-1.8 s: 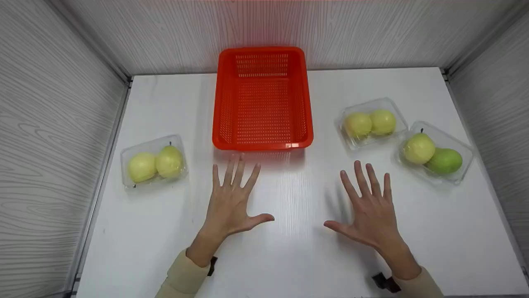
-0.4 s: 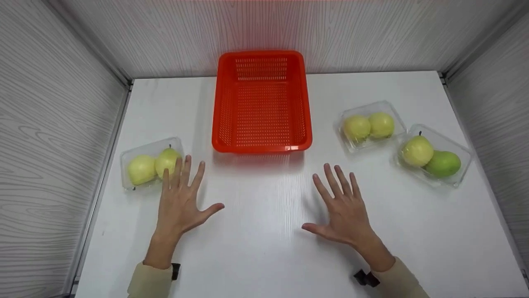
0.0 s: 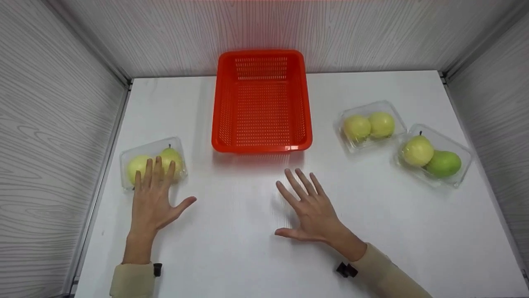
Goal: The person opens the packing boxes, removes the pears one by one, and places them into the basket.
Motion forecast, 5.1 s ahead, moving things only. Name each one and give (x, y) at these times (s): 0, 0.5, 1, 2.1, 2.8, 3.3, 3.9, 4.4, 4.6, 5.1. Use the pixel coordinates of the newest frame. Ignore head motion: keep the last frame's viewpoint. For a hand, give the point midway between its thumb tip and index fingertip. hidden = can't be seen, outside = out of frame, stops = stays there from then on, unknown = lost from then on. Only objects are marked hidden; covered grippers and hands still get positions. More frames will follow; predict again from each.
clear plastic clamshell box: (154, 165) (154, 165) (155, 163) (163, 171) (173, 177) (182, 180) (197, 183) (208, 187) (212, 188) (226, 190)
yellow-green pear with stem: (169, 164) (169, 164) (169, 164) (177, 171) (188, 178) (197, 182) (211, 184) (223, 188) (227, 189) (241, 192)
left hand: (183, 176) (162, 171) (147, 166) (156, 174) (168, 180) (175, 184) (190, 188) (201, 192) (205, 193) (218, 196)
right hand: (272, 203) (233, 204) (208, 196) (188, 184) (189, 184) (199, 187) (214, 191) (227, 194) (232, 195) (245, 199)

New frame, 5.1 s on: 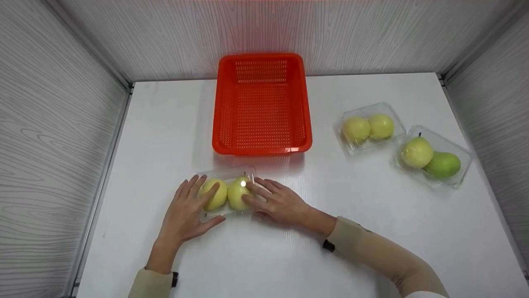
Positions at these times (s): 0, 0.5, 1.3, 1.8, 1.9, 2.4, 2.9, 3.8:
clear plastic clamshell box: (226, 192) (245, 194) (266, 196) (278, 200) (281, 201) (293, 202) stops
yellow-green pear with stem: (241, 194) (258, 196) (279, 200) (292, 202) (295, 203) (308, 204) (311, 205) (313, 203)
left hand: (218, 197) (235, 199) (256, 202) (268, 206) (271, 207) (282, 206) (283, 204) (252, 190)
right hand: (245, 200) (262, 203) (284, 207) (297, 212) (299, 213) (312, 213) (313, 214) (283, 218)

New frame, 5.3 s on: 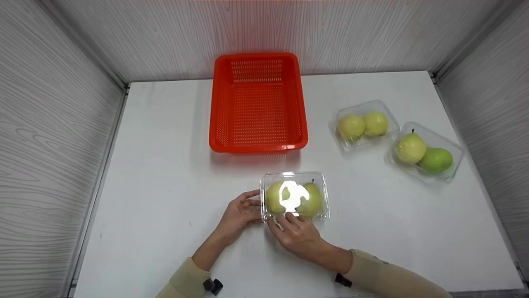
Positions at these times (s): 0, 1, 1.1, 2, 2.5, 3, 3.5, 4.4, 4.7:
right hand: (268, 216) (268, 217) (267, 217) (267, 217) (267, 214) (266, 215) (276, 214) (299, 213) (306, 213)

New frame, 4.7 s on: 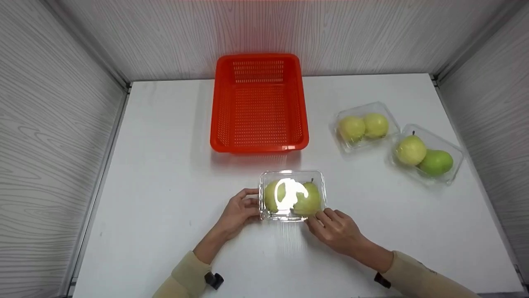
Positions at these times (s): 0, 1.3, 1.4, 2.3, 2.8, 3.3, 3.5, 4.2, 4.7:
left hand: (260, 197) (262, 213) (264, 215) (292, 219) (301, 216) (305, 213) stops
right hand: (306, 213) (319, 213) (319, 213) (318, 213) (317, 213) (318, 213) stops

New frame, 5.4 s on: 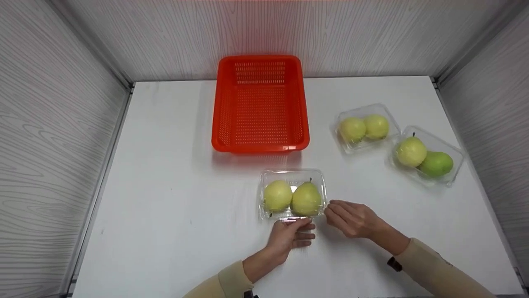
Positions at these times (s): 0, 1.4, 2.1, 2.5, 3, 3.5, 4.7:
left hand: (307, 216) (258, 202) (256, 184) (258, 183) (260, 184) (260, 189) (261, 198)
right hand: (321, 208) (324, 196) (323, 188) (323, 185) (323, 181) (325, 171) (324, 146)

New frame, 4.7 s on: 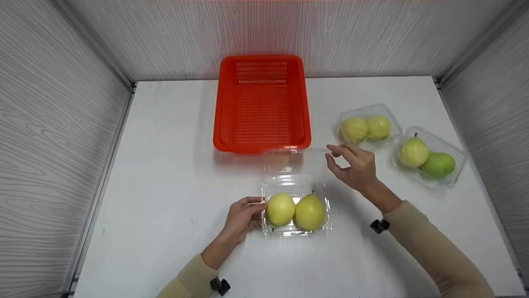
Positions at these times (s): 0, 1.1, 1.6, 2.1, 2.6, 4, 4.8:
yellow-green pear with stem: (309, 213) (309, 213) (309, 213) (309, 213) (309, 213) (312, 209) (312, 155)
right hand: (326, 146) (321, 143) (320, 157) (312, 183) (304, 205) (304, 208) (303, 156)

